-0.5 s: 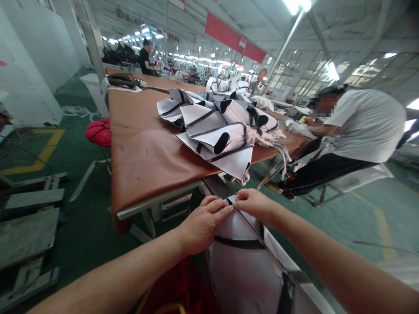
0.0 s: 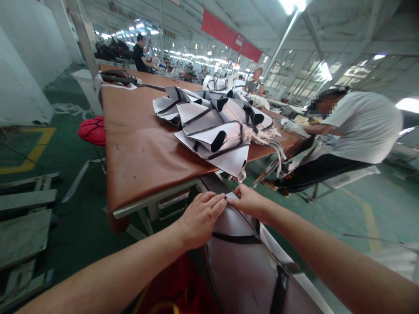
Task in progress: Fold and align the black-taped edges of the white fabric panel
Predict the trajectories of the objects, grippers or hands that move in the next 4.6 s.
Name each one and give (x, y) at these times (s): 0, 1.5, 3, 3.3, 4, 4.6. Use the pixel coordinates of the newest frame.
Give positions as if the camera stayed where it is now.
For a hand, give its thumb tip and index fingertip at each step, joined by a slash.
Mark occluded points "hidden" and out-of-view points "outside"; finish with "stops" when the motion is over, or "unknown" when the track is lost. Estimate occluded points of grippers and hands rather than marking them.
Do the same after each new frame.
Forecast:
white fabric panel with black-taped edges: (252, 257) (248, 260) (254, 263) (255, 263) (255, 264) (259, 265)
left hand: (215, 217)/(230, 202) (217, 216)/(239, 211) (241, 235)/(253, 231) (245, 240)/(253, 233) (242, 241)/(258, 243) (241, 246)/(264, 249)
right hand: (226, 201)/(233, 196) (242, 216)/(231, 200) (256, 233)/(240, 212) (260, 236)/(243, 217) (260, 238)/(243, 221) (261, 240)/(243, 219)

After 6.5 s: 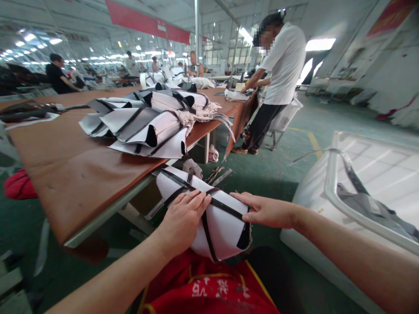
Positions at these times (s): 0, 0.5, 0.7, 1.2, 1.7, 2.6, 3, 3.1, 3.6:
white fabric panel with black-taped edges: (209, 218) (208, 219) (208, 221) (205, 219) (204, 216) (197, 216) (198, 212) stops
left hand: (199, 214)/(214, 199) (215, 178)/(213, 162) (216, 177)/(212, 164) (196, 173)/(201, 162) (180, 162)/(185, 160) (184, 195)/(186, 187) (168, 183)/(172, 178) (165, 182)/(171, 177) (154, 178)/(164, 171)
right hand: (245, 222)/(230, 194) (218, 184)/(220, 171) (220, 188)/(218, 174) (224, 189)/(218, 175) (222, 190)/(216, 176) (208, 202)/(200, 199) stops

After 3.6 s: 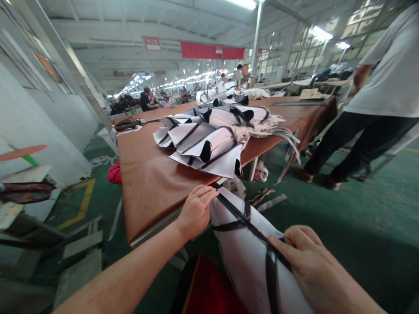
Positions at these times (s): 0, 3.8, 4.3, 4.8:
white fabric panel with black-taped edges: (261, 262) (267, 205) (270, 229) (275, 260)
right hand: (281, 251)/(267, 246) (278, 244)/(276, 233) unknown

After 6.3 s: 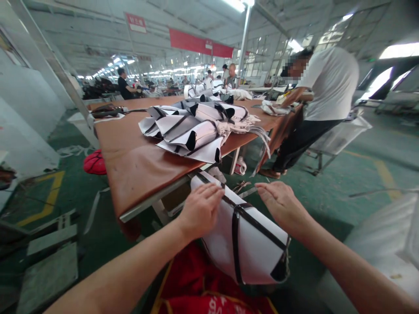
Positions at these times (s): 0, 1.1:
left hand: (217, 203)/(225, 194) (204, 187)/(192, 182)
right hand: (259, 191)/(253, 188) (290, 226)/(287, 218)

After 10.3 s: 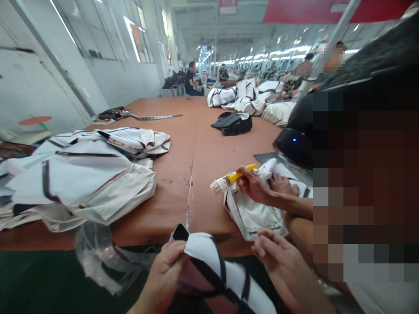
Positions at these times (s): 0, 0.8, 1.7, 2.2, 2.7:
white fabric panel with black-taped edges: (219, 279) (205, 265) (203, 270) (206, 269) (209, 268)
yellow-handled glue brush: (232, 178) (240, 174) (204, 230) (208, 234) (242, 217)
left hand: (191, 252)/(197, 249) (181, 235)/(188, 237) (185, 240)/(191, 239) (184, 241)/(190, 237) (181, 235)/(185, 231)
right hand: (260, 240)/(258, 238) (237, 178)/(238, 178) (211, 234)/(212, 237) (214, 240)/(214, 241) (235, 215)/(237, 226)

